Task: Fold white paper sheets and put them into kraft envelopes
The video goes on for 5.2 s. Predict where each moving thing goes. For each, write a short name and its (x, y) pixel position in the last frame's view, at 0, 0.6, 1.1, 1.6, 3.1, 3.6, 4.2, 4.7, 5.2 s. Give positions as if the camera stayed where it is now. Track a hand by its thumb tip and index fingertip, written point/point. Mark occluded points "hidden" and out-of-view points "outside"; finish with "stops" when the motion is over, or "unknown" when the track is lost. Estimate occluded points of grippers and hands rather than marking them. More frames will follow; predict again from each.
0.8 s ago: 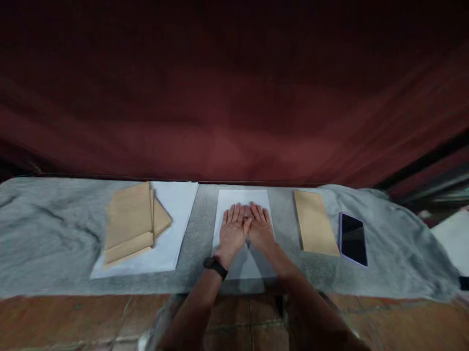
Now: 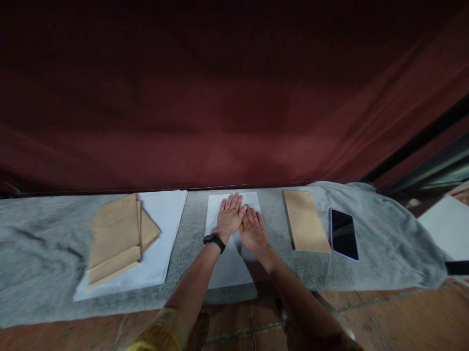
left hand: (244, 209)/(241, 198) (225, 214)/(218, 202) (235, 229)/(233, 214) (230, 233)/(228, 218) (248, 252)/(244, 231) (262, 281)/(262, 254) (268, 311)/(267, 281) (258, 304)/(265, 271) (239, 260)/(235, 237)
right hand: (243, 223)/(243, 210) (248, 219)/(251, 206) (240, 220)/(241, 208) (238, 224)/(239, 211) (246, 227)/(245, 214) (254, 221)/(255, 207) (236, 237)/(233, 223) (246, 229)/(243, 215) (254, 224)/(258, 208)

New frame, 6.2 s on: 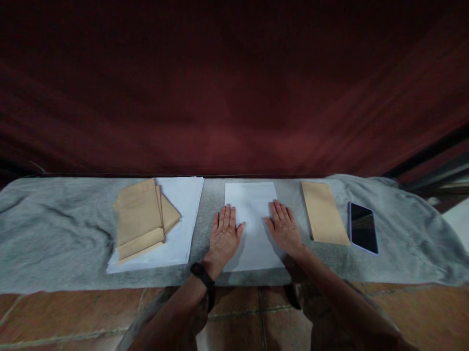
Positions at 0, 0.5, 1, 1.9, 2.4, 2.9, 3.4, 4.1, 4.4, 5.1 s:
left hand: (241, 225)/(234, 209) (250, 214)/(249, 199) (248, 208)/(247, 195) (240, 204)/(237, 192) (245, 207)/(240, 193) (251, 220)/(253, 204) (255, 224)/(255, 209) (256, 226)/(255, 209) (256, 228)/(257, 210) (251, 224)/(246, 207)
right hand: (267, 220)/(271, 204) (258, 213)/(256, 200) (254, 207)/(253, 196) (259, 203)/(260, 191) (266, 203)/(270, 192) (256, 215)/(255, 203) (264, 215)/(265, 201) (266, 215)/(268, 200) (257, 224)/(255, 208) (263, 219)/(264, 203)

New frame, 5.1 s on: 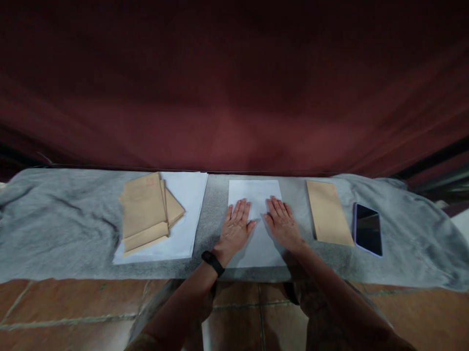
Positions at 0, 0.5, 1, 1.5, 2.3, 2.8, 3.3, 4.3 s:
left hand: (255, 221)/(249, 204) (241, 217)/(234, 201) (251, 239)/(256, 219) (252, 237)/(249, 218) (244, 240)/(237, 220) (255, 251)/(259, 230) (250, 240)/(245, 221) (255, 207)/(256, 194)
right hand: (266, 216)/(268, 201) (275, 215)/(279, 200) (257, 238)/(258, 220) (267, 236)/(270, 218) (277, 237)/(285, 219) (259, 249)/(262, 228) (272, 240)/(278, 221) (262, 212)/(260, 200)

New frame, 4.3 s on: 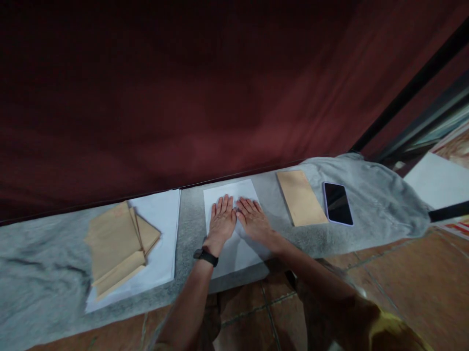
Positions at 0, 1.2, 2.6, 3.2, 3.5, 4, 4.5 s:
white paper sheet: (234, 225) (234, 225) (232, 218) (233, 207) (232, 205) (233, 210) (234, 211)
left hand: (232, 211)/(232, 198) (218, 211)/(213, 200) (204, 239)/(214, 222) (209, 227)/(209, 231) (209, 225)/(212, 223) (210, 227)/(207, 216) (210, 229)/(207, 216)
right hand: (240, 214)/(237, 203) (251, 202)/(251, 191) (264, 218)/(252, 214) (260, 213)/(258, 218) (261, 212)/(260, 213) (263, 216)/(260, 198) (263, 216)/(257, 207)

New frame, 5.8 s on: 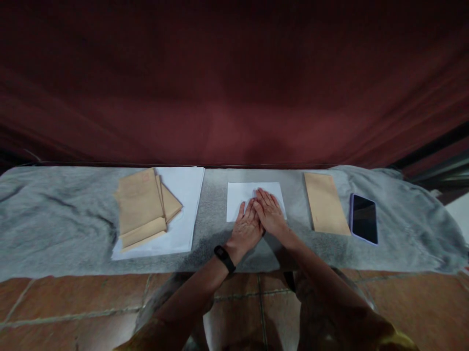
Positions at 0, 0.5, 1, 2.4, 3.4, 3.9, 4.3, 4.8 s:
left hand: (261, 223)/(263, 205) (254, 218)/(255, 200) (247, 210)/(238, 193) (250, 207)/(249, 193) (239, 207)/(236, 192) (253, 208)/(251, 194) (245, 207)/(243, 192) (243, 205)/(240, 189)
right hand: (257, 205)/(255, 193) (260, 206)/(260, 192) (266, 206)/(272, 191) (258, 207)/(257, 193) (272, 205)/(274, 192) (259, 207)/(259, 194) (268, 207)/(268, 193) (273, 206)/(272, 192)

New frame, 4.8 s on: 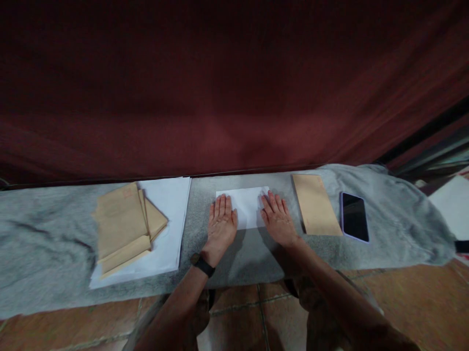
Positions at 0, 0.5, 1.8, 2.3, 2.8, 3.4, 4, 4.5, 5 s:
white paper sheet: (245, 208) (245, 208) (245, 208) (245, 208) (245, 208) (247, 207) (235, 183) (245, 205) (245, 213)
left hand: (233, 213)/(228, 198) (243, 213)/(240, 198) (239, 205)/(235, 191) (233, 206)/(225, 193) (232, 206)/(224, 194) (235, 206)/(226, 194) (232, 195)/(237, 188) (219, 203)/(213, 194) (216, 221)/(217, 202)
right hand: (263, 212)/(261, 198) (252, 213)/(251, 199) (249, 202)/(251, 190) (257, 202)/(264, 188) (270, 200)/(271, 194) (268, 200)/(268, 204) (273, 188)/(263, 192) (264, 203)/(262, 199) (265, 204)/(265, 195)

